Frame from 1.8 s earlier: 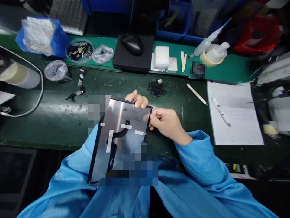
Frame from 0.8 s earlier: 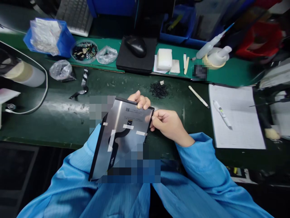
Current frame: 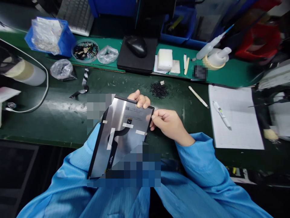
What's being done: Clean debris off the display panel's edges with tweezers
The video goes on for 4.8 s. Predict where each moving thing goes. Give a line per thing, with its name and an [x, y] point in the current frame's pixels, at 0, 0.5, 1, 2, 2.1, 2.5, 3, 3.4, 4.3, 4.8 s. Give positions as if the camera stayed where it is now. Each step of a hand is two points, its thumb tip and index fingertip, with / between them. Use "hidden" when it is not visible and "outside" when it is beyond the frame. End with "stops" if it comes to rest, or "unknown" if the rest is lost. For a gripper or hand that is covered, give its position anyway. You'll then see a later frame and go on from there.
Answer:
left hand: [139, 89]/[137, 107] [138, 90]/[137, 107] [138, 89]/[135, 107] [139, 90]/[137, 108] [139, 90]/[137, 108] [139, 89]/[137, 108] [138, 90]/[135, 108] [138, 90]/[136, 108] [131, 89]/[130, 107] [133, 91]/[135, 108]
right hand: [151, 119]/[153, 124] [151, 120]/[153, 125] [151, 118]/[154, 125] [151, 121]/[154, 125] [152, 121]/[154, 125] [151, 120]/[154, 126] [151, 118]/[154, 125] [153, 118]/[151, 123] [158, 106]/[156, 115] [150, 113]/[153, 121]

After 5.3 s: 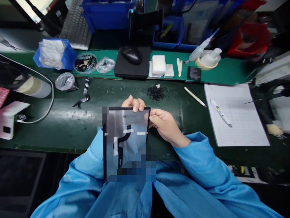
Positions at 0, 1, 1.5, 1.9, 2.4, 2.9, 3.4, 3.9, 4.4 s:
tablet display panel with silver back and black flex cable: [126, 141] [127, 142] [123, 140] [121, 140] [122, 140] [123, 140] [129, 137] [132, 136] [139, 135]
left hand: [129, 94]/[135, 113] [129, 94]/[133, 112] [126, 94]/[128, 109] [128, 94]/[126, 110] [127, 93]/[128, 110] [128, 94]/[129, 110] [126, 94]/[131, 111] [128, 94]/[133, 111] [133, 95]/[138, 104]
right hand: [148, 118]/[148, 119] [149, 118]/[147, 119] [151, 111]/[151, 115] [150, 114]/[149, 115] [146, 119]/[149, 126] [145, 119]/[149, 126] [149, 119]/[145, 119] [151, 119]/[146, 118] [155, 112]/[153, 117]

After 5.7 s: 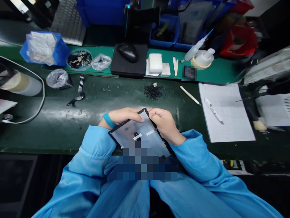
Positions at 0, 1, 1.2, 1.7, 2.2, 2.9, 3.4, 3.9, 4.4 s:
tablet display panel with silver back and black flex cable: [142, 142] [141, 142] [140, 142] [139, 140] [152, 119] [152, 118] [150, 118] stops
left hand: [144, 122]/[151, 117] [143, 122]/[153, 115] [143, 122]/[153, 116] [144, 117]/[152, 112] [149, 100]/[148, 98] [148, 101]/[147, 100] [144, 101]/[145, 99] stops
right hand: [150, 117]/[148, 119] [150, 118]/[148, 120] [150, 118]/[148, 120] [151, 115]/[150, 117] [176, 97]/[173, 98] [176, 99]/[173, 101] [175, 100]/[172, 101] stops

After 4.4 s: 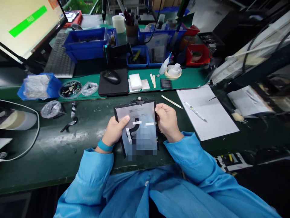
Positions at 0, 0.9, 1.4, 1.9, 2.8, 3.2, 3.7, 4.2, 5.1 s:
right hand: [155, 110]/[153, 111] [154, 111]/[153, 111] [154, 109]/[153, 111] [155, 111]/[154, 112] [154, 111]/[153, 111] [154, 110]/[153, 111] [154, 111]/[153, 112] [155, 112]/[153, 111] [155, 103]/[152, 106]

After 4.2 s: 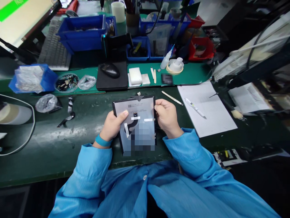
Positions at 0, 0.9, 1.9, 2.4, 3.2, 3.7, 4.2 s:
right hand: [154, 108]/[152, 107] [155, 98]/[152, 102] [156, 98]/[154, 105] [154, 102]/[153, 106] stops

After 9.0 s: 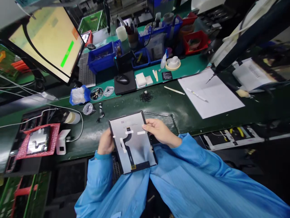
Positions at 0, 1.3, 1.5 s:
tablet display panel with silver back and black flex cable: [133, 142] [138, 133] [139, 133]
left hand: [113, 123]/[117, 122] [137, 112]/[129, 119] [138, 112]/[130, 119]
right hand: [141, 126]/[143, 129] [141, 112]/[137, 116] [142, 115]/[137, 117]

